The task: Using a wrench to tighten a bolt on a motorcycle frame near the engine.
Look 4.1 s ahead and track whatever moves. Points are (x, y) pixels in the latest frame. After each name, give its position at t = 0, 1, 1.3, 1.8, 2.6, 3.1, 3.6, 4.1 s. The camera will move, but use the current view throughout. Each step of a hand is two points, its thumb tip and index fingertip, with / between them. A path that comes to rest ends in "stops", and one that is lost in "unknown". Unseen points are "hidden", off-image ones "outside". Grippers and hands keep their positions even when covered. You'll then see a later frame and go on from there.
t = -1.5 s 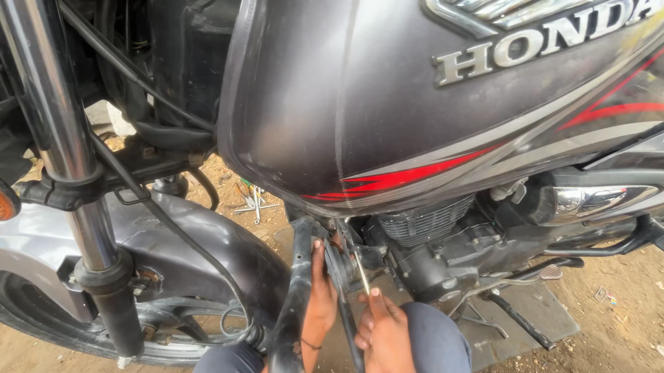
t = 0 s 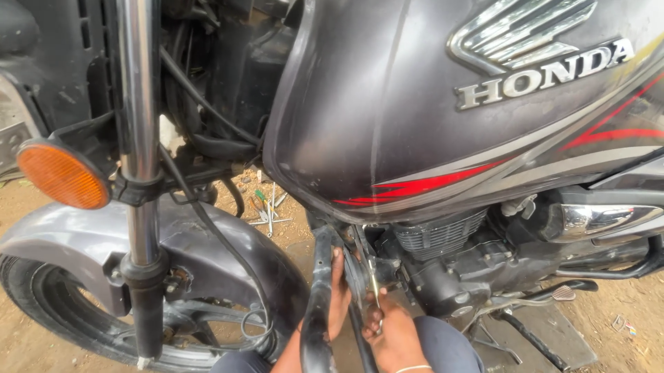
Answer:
left hand: (339, 253)/(359, 255) (340, 250)/(362, 249) (339, 249)/(361, 248) (342, 251)/(362, 245) (337, 260)/(355, 253) (337, 278)/(360, 273) (342, 321)/(361, 307) (338, 257)/(355, 250)
right hand: (382, 291)/(369, 300) (379, 291)/(369, 296) (377, 290)/(366, 296) (374, 286)/(363, 284) (377, 293)/(363, 294) stops

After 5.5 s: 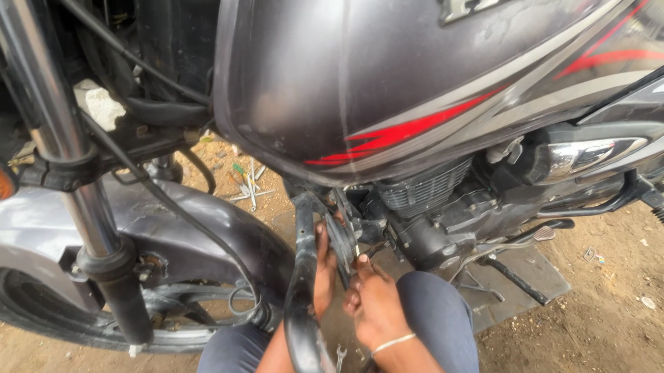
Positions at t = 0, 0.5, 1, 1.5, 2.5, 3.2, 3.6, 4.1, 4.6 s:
left hand: (335, 241)/(332, 220) (320, 232)/(331, 222) (322, 231)/(338, 220) (321, 226)/(338, 217) (319, 223)/(337, 215) (321, 227)/(340, 212) stops
right hand: (362, 258)/(355, 267) (377, 260)/(360, 258) (367, 257)/(354, 262) (366, 261)/(354, 274) (359, 269)/(348, 284) (354, 263)/(344, 274) (354, 265)/(343, 273) (354, 270)/(351, 245) (352, 280)/(352, 252)

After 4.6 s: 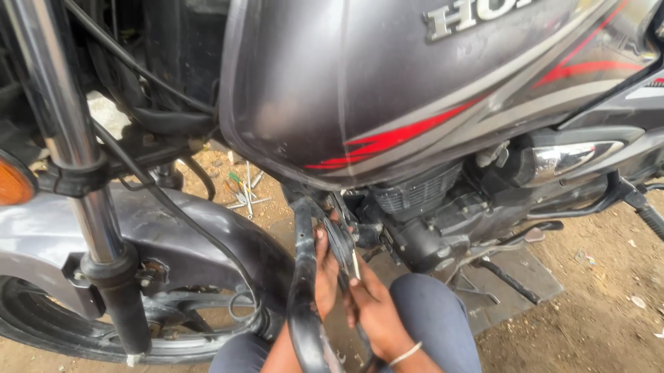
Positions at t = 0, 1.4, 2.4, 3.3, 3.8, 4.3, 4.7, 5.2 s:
left hand: (319, 232)/(328, 214) (322, 239)/(342, 225) (326, 224)/(346, 217) (322, 242)/(342, 228) (321, 225)/(340, 221) (322, 219)/(344, 212) (317, 220)/(342, 219) (316, 225)/(330, 217)
right hand: (351, 280)/(351, 253) (368, 278)/(357, 276) (369, 275)/(364, 273) (361, 274)/(352, 268) (368, 272)/(359, 275) (365, 256)/(361, 280) (365, 254)/(361, 278) (361, 261)/(351, 278)

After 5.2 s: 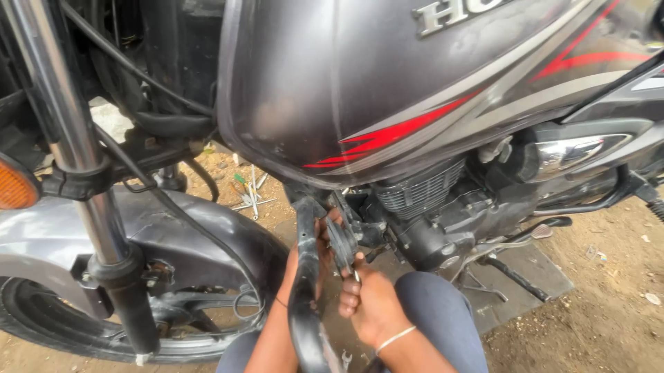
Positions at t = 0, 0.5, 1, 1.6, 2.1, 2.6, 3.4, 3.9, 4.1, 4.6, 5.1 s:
silver ring wrench: (353, 247) (352, 246) (351, 245) (345, 249) (350, 246) (350, 250) (345, 254) (343, 256) (342, 257) (348, 252) (350, 252)
right hand: (359, 258)/(349, 276) (360, 263)/(355, 269) (357, 257)/(347, 256) (351, 270)/(342, 258) (354, 270)/(348, 267) (356, 264)/(346, 280) (348, 268)/(343, 253) (343, 272)/(337, 249) (346, 273)/(339, 251) (344, 289)/(346, 246) (353, 279)/(349, 274)

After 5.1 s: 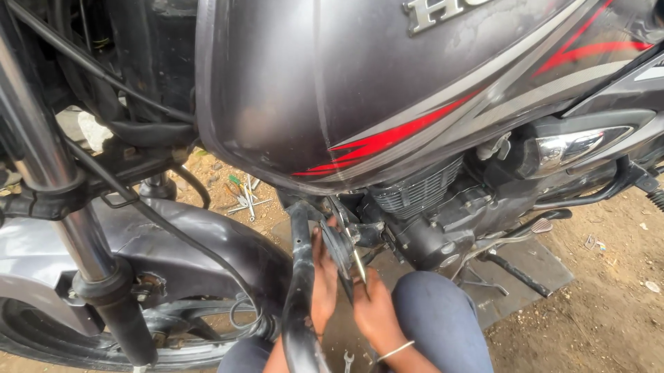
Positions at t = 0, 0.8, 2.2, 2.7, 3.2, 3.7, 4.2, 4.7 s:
left hand: (313, 237)/(329, 222) (323, 242)/(329, 225) (316, 235)/(337, 219) (316, 233)/(337, 218) (318, 234)/(340, 223) (315, 233)/(343, 225) (315, 234)/(328, 222) (317, 233)/(331, 226)
right hand: (359, 280)/(354, 275) (367, 269)/(363, 282) (356, 274)/(351, 291) (360, 269)/(358, 288) (364, 268)/(355, 285) (365, 271)/(355, 279) (365, 263)/(356, 283) (358, 275)/(346, 272)

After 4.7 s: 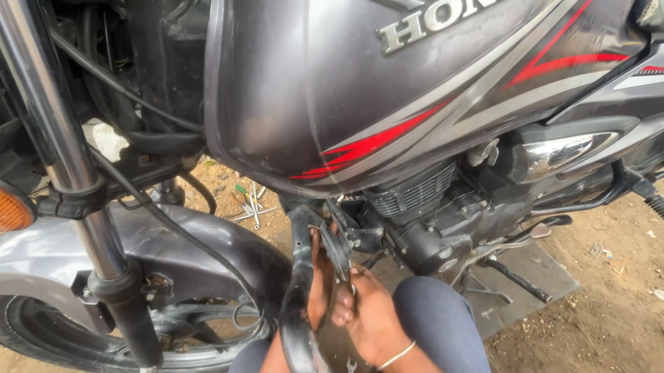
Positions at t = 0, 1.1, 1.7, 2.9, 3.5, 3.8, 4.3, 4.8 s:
silver ring wrench: (348, 257) (359, 248) (365, 259) (358, 249) (356, 246) (352, 252) (361, 242) (358, 245)
left hand: (314, 233)/(328, 227) (375, 277)/(346, 227) (362, 246)/(353, 238) (357, 249)/(349, 232) (329, 245)/(331, 233) (321, 235)/(338, 222) (322, 218)/(339, 227) (316, 220)/(330, 221)
right hand: (353, 273)/(342, 270) (374, 262)/(359, 274) (380, 268)/(374, 291) (372, 269)/(363, 291) (370, 265)/(362, 289) (360, 269)/(354, 292) (372, 269)/(364, 289) (370, 266)/(356, 277)

